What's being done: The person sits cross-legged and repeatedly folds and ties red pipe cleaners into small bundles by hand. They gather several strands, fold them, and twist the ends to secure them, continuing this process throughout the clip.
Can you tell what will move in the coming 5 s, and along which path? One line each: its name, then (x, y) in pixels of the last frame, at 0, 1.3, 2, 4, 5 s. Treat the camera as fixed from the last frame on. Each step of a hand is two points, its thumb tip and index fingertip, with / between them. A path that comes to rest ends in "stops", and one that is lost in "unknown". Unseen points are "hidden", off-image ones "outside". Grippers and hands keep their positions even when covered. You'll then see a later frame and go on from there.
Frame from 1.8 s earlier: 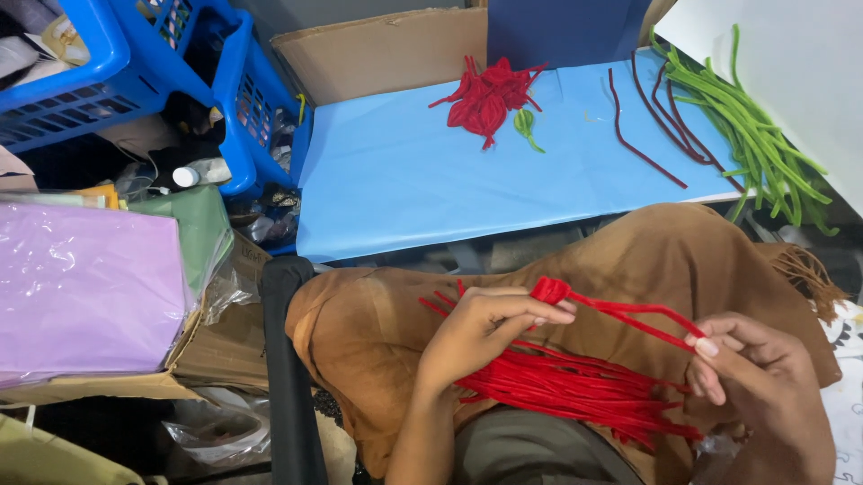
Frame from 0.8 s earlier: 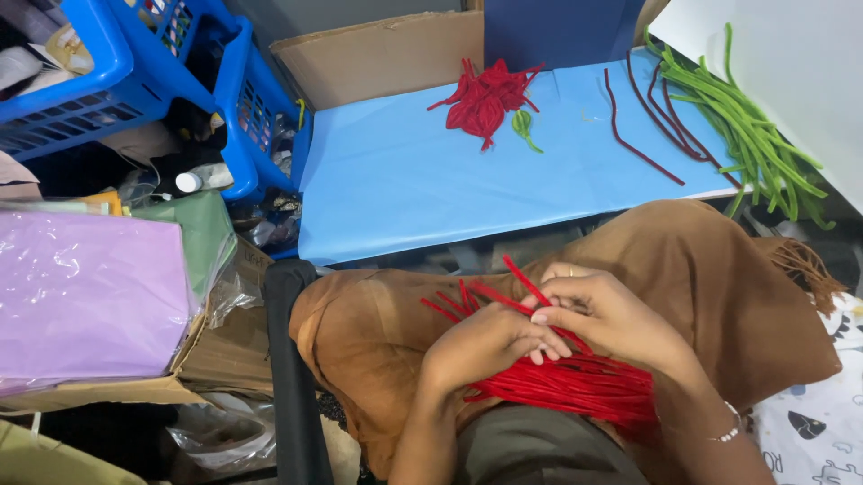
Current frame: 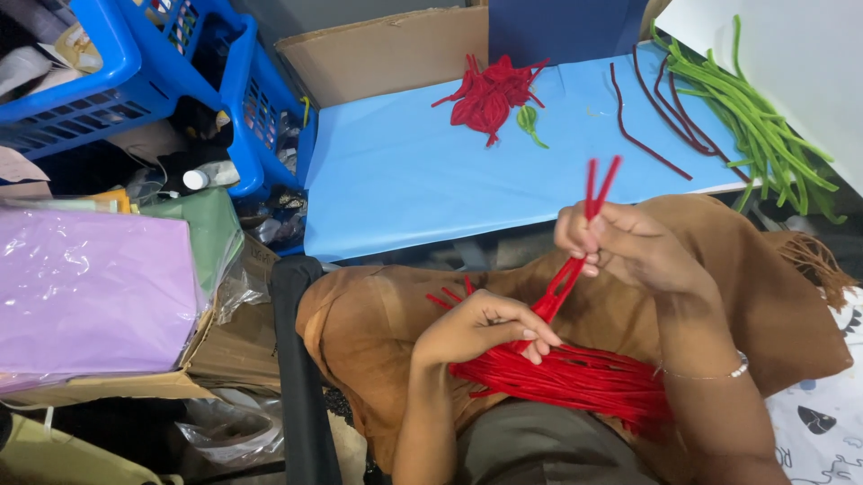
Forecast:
folded red pipe cleaner bundle: (556, 294) (563, 257) (562, 277) (525, 267) (542, 321)
left hand: (535, 334)/(555, 340) (541, 289)/(569, 281) (537, 300)/(566, 297) (523, 277)/(524, 271) (549, 329)/(546, 322)
right hand: (594, 219)/(588, 254) (554, 261)/(554, 251) (560, 272)/(556, 274) (628, 280)/(634, 276) (553, 325)/(561, 325)

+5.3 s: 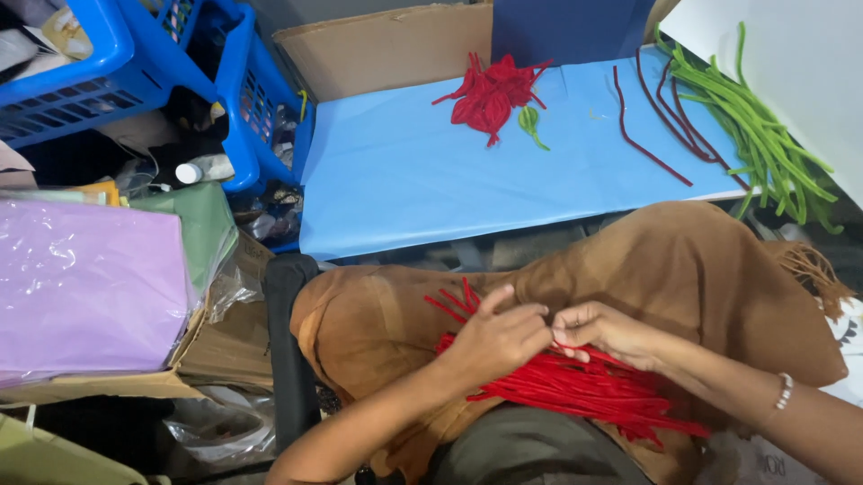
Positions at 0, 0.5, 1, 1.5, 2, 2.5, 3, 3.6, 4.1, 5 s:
folded red pipe cleaner bundle: (550, 337) (539, 306) (545, 336) (547, 413) (541, 310) (548, 222) (582, 252) (574, 273) (542, 297) (548, 309)
left hand: (548, 333)/(542, 338) (542, 303)/(550, 305) (555, 328)/(562, 337) (553, 418)/(562, 418) (538, 300)/(525, 307) (527, 284)/(492, 231) (509, 304)/(517, 292) (552, 313)/(556, 313) (517, 273)/(520, 278) (523, 250)/(529, 252)
right hand: (552, 339)/(559, 348) (572, 325)/(560, 316) (577, 354)/(569, 328) (572, 437)/(556, 411) (549, 305)/(560, 308) (552, 234)/(549, 235) (583, 261)/(578, 270) (575, 279)/(558, 275) (538, 314)/(536, 336) (540, 334)/(533, 331)

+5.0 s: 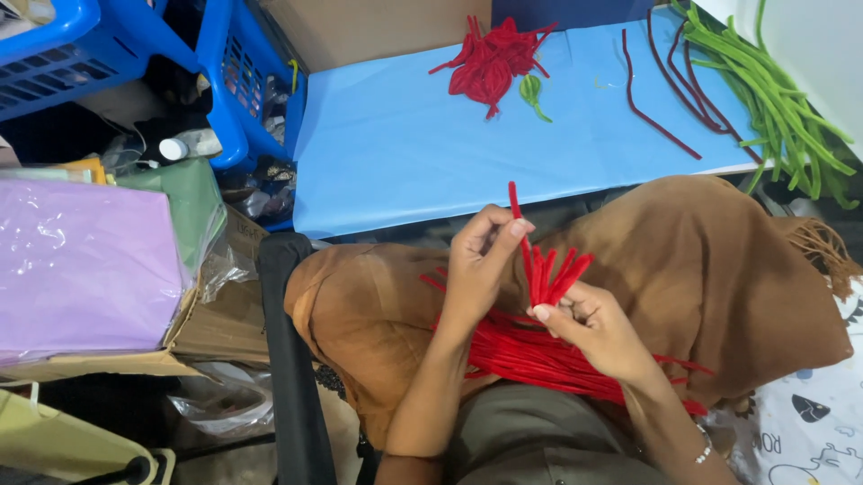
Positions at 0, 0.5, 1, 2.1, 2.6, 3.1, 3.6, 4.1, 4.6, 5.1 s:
folded red pipe cleaner bundle: (547, 286) (559, 264) (551, 270) (537, 255) (532, 251) (557, 253) (567, 244) (569, 248) (571, 249) (579, 254)
left hand: (521, 224)/(528, 226) (555, 268)/(549, 249) (555, 259)/(548, 235) (558, 250)/(555, 236) (559, 255)/(543, 204) (564, 264)/(551, 211) (558, 246)/(546, 224) (558, 243)/(549, 220) (555, 242)/(522, 193) (562, 253)/(555, 247)
right hand: (539, 311)/(531, 308) (554, 288)/(540, 288) (546, 292)/(541, 298) (543, 282)/(547, 297) (546, 281)/(546, 286) (553, 279)/(558, 269) (562, 264)/(565, 253) (562, 264)/(562, 255) (561, 269)/(558, 255) (569, 275)/(563, 266)

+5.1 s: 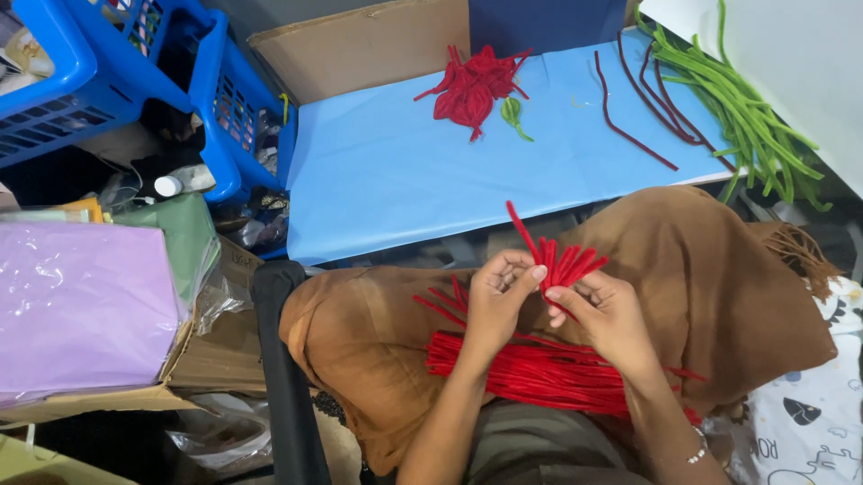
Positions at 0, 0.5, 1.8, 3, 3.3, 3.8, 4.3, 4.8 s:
left hand: (544, 270)/(538, 264) (519, 252)/(520, 260) (548, 263)/(558, 255) (566, 302)/(575, 294) (566, 306)/(580, 291) (571, 314)/(583, 296) (568, 312)/(581, 295) (561, 303)/(571, 286)
right hand: (553, 290)/(547, 282) (546, 302)/(539, 308) (553, 285)/(549, 282) (583, 272)/(575, 254) (570, 274)/(568, 265) (566, 272)/(562, 266) (564, 265)/(562, 267) (557, 258)/(558, 267)

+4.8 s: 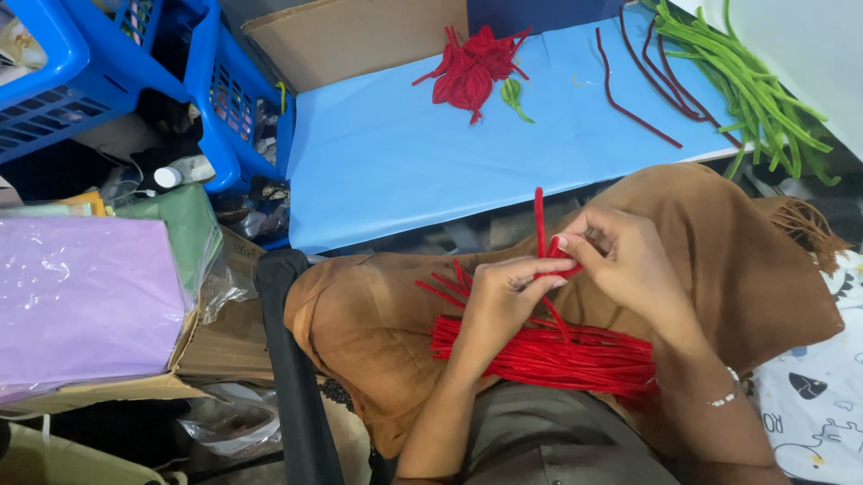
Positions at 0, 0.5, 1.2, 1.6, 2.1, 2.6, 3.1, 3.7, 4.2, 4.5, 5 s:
folded red pipe cleaner bundle: (558, 253) (542, 246) (534, 247) (534, 251) (557, 264) (522, 240) (548, 260) (554, 273) (566, 278) (580, 295) (599, 341)
left hand: (565, 280)/(575, 262) (553, 269)/(560, 246) (549, 282)/(549, 245) (547, 287)/(550, 254) (568, 299)/(579, 270) (545, 263)/(545, 242) (555, 299)/(556, 262) (558, 306)/(572, 275) (579, 318)/(590, 280) (591, 334)/(606, 297) (595, 383)/(626, 350)
right hand: (561, 235)/(562, 245) (565, 240)/(558, 221) (568, 235)/(561, 218) (557, 233)/(552, 210) (523, 237)/(529, 243) (564, 290)/(567, 248) (576, 264)/(583, 247) (578, 263)/(571, 251) (591, 254)/(589, 261) (598, 304)/(562, 253) (633, 354)/(582, 317)

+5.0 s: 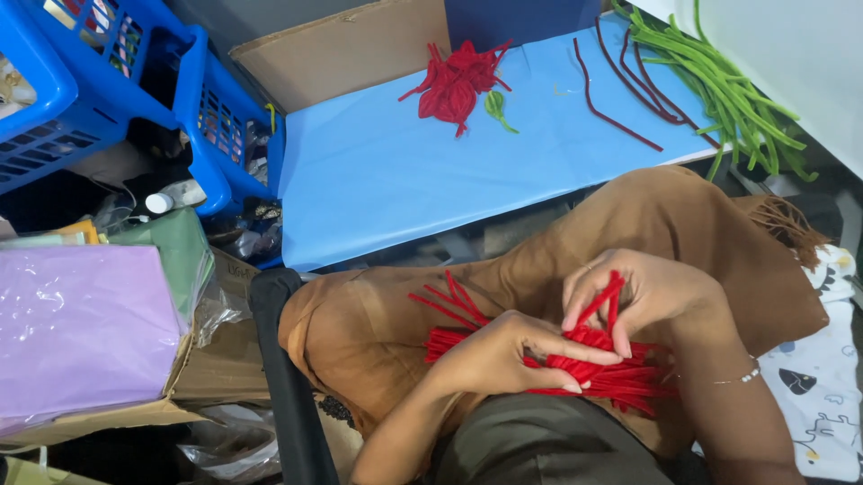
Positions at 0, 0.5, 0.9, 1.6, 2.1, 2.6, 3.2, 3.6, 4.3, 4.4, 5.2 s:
folded red pipe cleaner bundle: (585, 349) (575, 352) (553, 331) (550, 265) (549, 256) (546, 266) (546, 269) (554, 277) (543, 255) (547, 260) (548, 291)
left hand: (582, 391)/(611, 357) (575, 394)/(608, 362) (556, 362)/(581, 338) (566, 278)/(562, 253) (565, 263)/(563, 239) (562, 271)/(561, 256) (567, 279)/(563, 260) (567, 290)/(563, 278) (555, 250)/(553, 229) (561, 258)/(561, 237) (567, 298)/(576, 286)
right hand: (618, 360)/(567, 325) (598, 342)/(588, 332) (583, 315)/(577, 314) (569, 262)/(569, 256) (570, 244)/(573, 237) (567, 259)/(571, 253) (575, 261)/(575, 255) (597, 259)/(593, 255) (567, 264)/(573, 267) (571, 264)/(579, 267) (569, 279)/(571, 276)

